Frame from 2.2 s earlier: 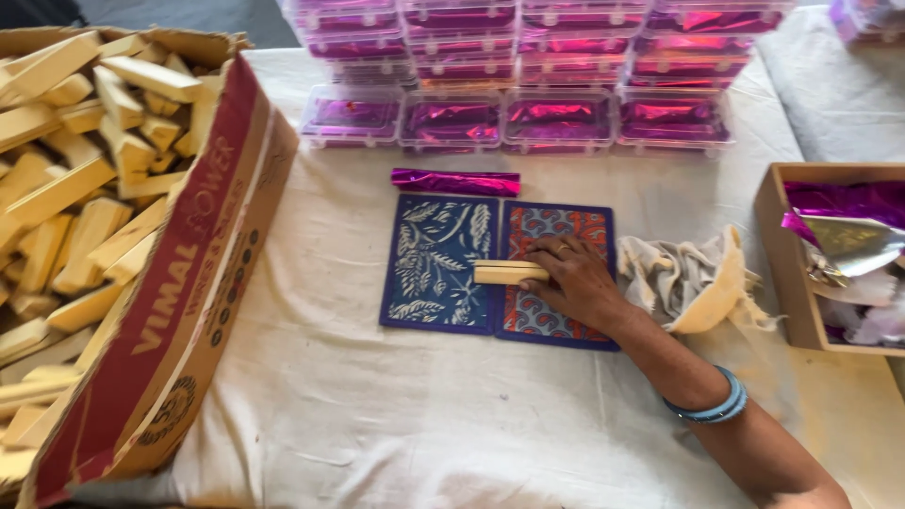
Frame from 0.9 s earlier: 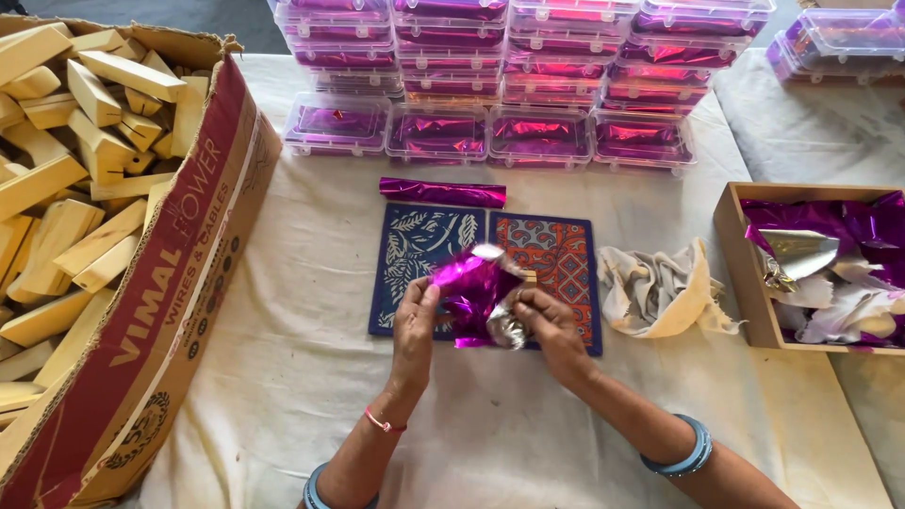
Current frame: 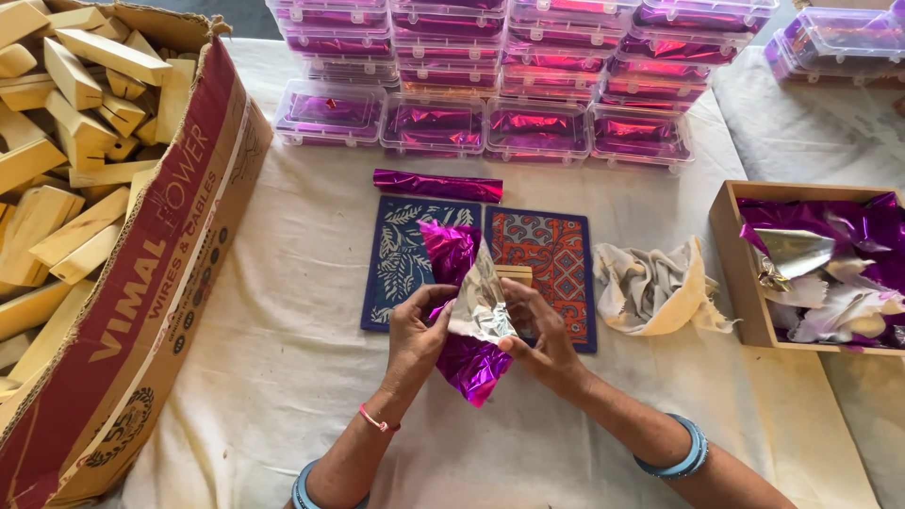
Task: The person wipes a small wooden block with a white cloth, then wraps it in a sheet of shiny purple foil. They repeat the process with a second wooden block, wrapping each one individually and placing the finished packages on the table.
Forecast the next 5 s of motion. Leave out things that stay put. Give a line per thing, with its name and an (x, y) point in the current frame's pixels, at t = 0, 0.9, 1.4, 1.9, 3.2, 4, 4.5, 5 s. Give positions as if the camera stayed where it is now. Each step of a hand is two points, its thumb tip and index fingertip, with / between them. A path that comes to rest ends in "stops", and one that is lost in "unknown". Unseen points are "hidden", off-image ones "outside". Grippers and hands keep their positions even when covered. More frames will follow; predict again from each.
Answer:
purple and silver foil sheet: (470, 311) (482, 278) (480, 287) (472, 284) (486, 294) (438, 314) (452, 340) (457, 341)
left hand: (456, 301)/(457, 292) (432, 287)/(431, 281) (433, 286)/(426, 273) (459, 304)/(449, 290) (455, 297)/(450, 280) (489, 316)/(487, 275) (441, 286)/(478, 254) (443, 283)/(481, 268)
right hand: (501, 341)/(500, 285) (548, 275)/(544, 284) (540, 277)/(542, 292) (533, 282)/(528, 292) (530, 282)/(531, 286) (552, 281)/(533, 282) (552, 325)/(504, 306) (500, 344)/(507, 308)

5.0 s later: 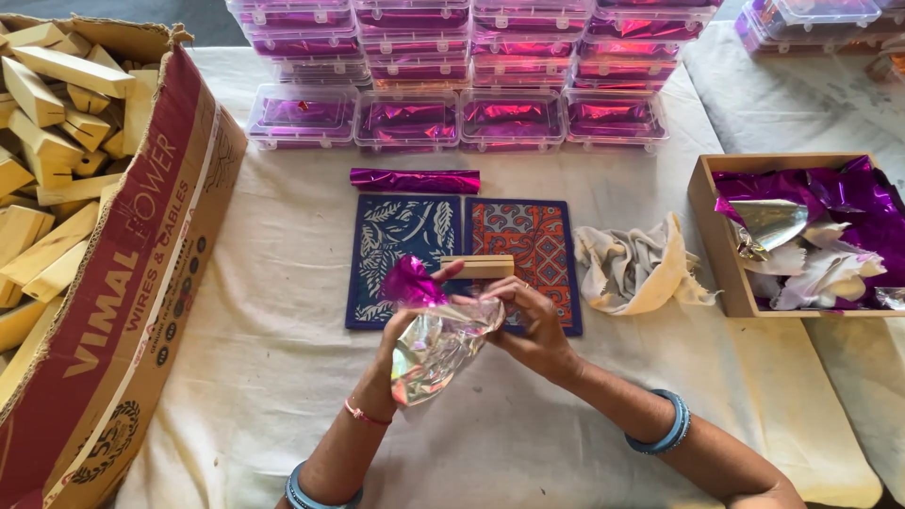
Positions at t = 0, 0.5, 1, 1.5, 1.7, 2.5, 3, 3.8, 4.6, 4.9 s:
small wooden block: (479, 266) (479, 266) (479, 266) (544, 236) (578, 225) (587, 227) (587, 227) (596, 214) (500, 248) (498, 248)
purple and silver foil sheet: (436, 335) (451, 320) (460, 318) (471, 309) (476, 304) (491, 313) (503, 310) stops
left hand: (418, 279)/(456, 261) (372, 261)/(358, 257) (460, 302)/(447, 267) (473, 301)/(463, 260) (485, 297)/(481, 256) (444, 281)/(421, 240) (519, 317)/(503, 260) (519, 322)/(503, 265) (513, 317)/(499, 261) (498, 318)/(483, 270)
right hand: (479, 336)/(484, 299) (490, 308)/(488, 301) (485, 305)/(490, 292) (560, 259)/(570, 241) (552, 254)/(566, 224) (520, 275)/(521, 242) (541, 273)/(547, 244) (583, 232)/(598, 201) (500, 260)/(504, 232) (508, 259)/(505, 234)

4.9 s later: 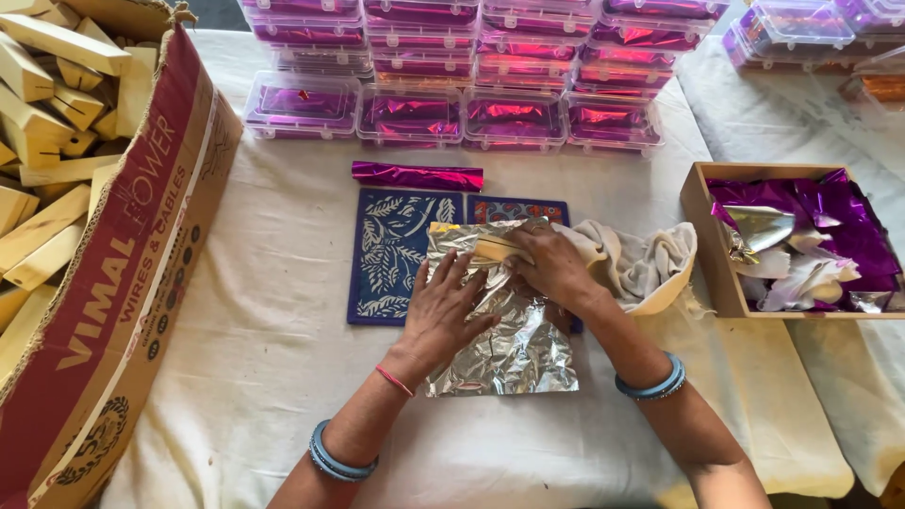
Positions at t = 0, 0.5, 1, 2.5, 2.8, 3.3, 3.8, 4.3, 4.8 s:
small wooden block: (499, 250) (491, 249) (487, 252) (506, 264) (505, 263) (504, 270) (500, 270) (498, 279) (498, 282)
purple and silver foil sheet: (502, 308) (495, 305) (490, 306) (495, 318) (494, 319) (493, 322) (489, 320) (498, 326) (497, 327)
left hand: (498, 320)/(483, 272) (506, 321)/(497, 276) (517, 342)/(510, 288) (487, 279)/(485, 245) (478, 273)/(482, 244) (493, 283)/(497, 219) (463, 264)/(477, 239) (458, 284)/(459, 284) (454, 289)/(461, 287)
right hand: (509, 262)/(506, 237) (501, 260)/(495, 234) (499, 254)/(495, 230) (527, 255)/(528, 246) (537, 259)/(534, 251) (540, 278)/(533, 270) (538, 278)/(533, 269) (535, 279)/(533, 266) (546, 263)/(541, 248)

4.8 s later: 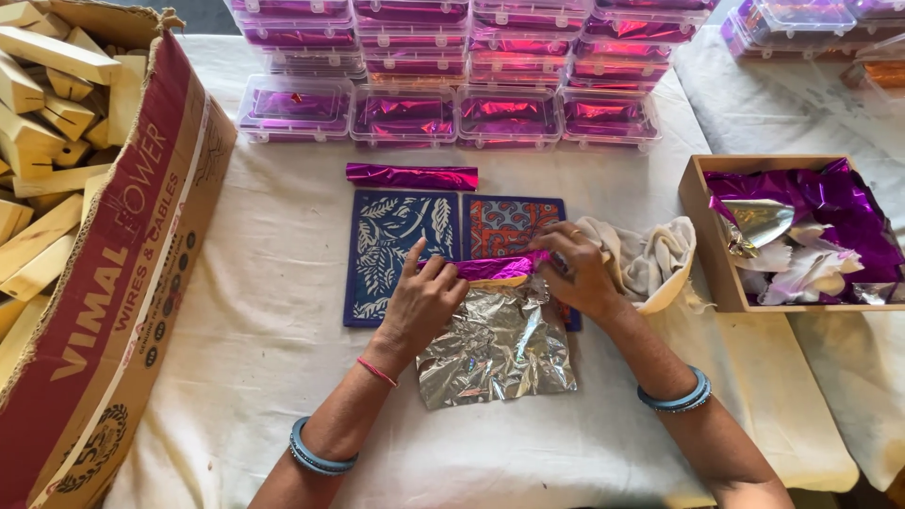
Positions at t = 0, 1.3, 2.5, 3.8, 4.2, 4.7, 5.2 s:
purple and silver foil sheet: (493, 327) (491, 311) (494, 286) (497, 278) (501, 279) (481, 285) (477, 283)
left hand: (450, 290)/(457, 288) (469, 265)/(472, 245) (467, 252)/(472, 234) (467, 256)/(471, 233) (487, 277)/(492, 251) (526, 355)/(524, 309) (517, 343)/(520, 308)
right hand: (542, 262)/(537, 246) (519, 265)/(520, 244) (513, 254)/(518, 233) (515, 261)/(520, 234) (518, 264)/(517, 242) (519, 265)/(515, 246) (515, 274)/(511, 262)

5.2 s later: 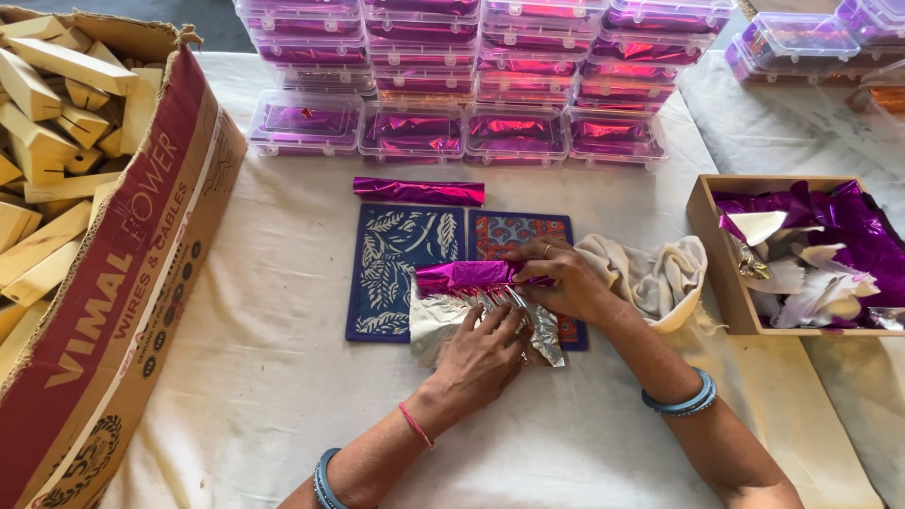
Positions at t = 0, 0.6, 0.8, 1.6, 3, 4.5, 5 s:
purple and silver foil sheet: (481, 297) (481, 297) (480, 295) (470, 285) (466, 285) (463, 286) (461, 293)
left hand: (521, 360)/(525, 323) (520, 358)/(526, 323) (520, 359)/(526, 323) (523, 362)/(524, 319) (528, 369)/(541, 333) stops
right hand: (520, 289)/(516, 277) (516, 287)/(506, 260) (516, 286)/(505, 258) (514, 283)/(509, 258) (514, 286)/(505, 264) (514, 289)/(504, 269) (507, 297)/(501, 285)

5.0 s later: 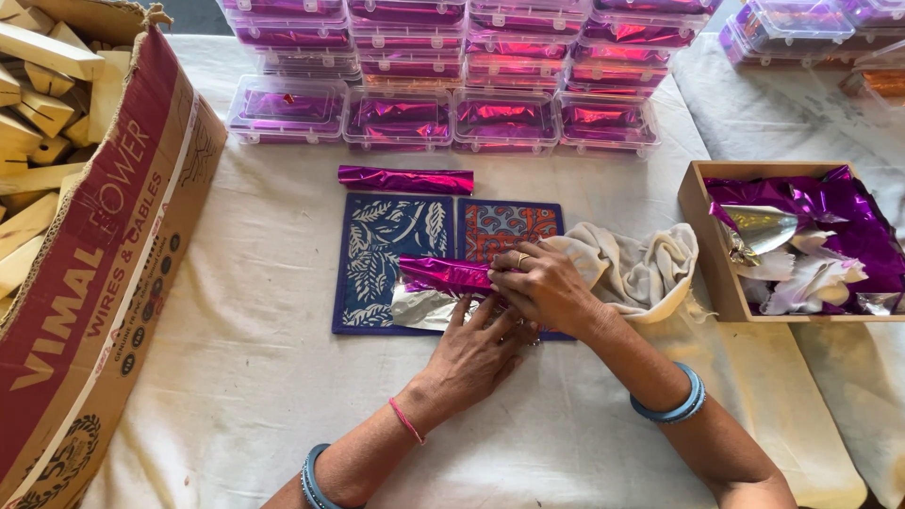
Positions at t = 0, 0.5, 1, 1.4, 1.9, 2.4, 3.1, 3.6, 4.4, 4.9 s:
purple and silver foil sheet: (452, 286) (453, 282) (459, 262) (470, 251) (468, 261) (470, 263) (466, 269) (458, 270) (533, 192) (519, 183)
left hand: (519, 360)/(536, 326) (520, 361)/(529, 324) (514, 343)/(522, 322) (458, 275)/(459, 267) (450, 274)/(453, 240) (463, 287)/(464, 257) (456, 290)/(458, 266) (476, 301)/(474, 289) (482, 323)/(477, 323) (482, 322)/(479, 319)
right hand: (499, 289)/(493, 277) (493, 286)/(482, 261) (499, 273)/(500, 247) (505, 269)/(505, 246) (504, 282)/(487, 259) (495, 288)/(482, 270) (487, 284)/(491, 262) (486, 294)/(488, 270) (547, 199)/(552, 192) (540, 192)/(543, 180)

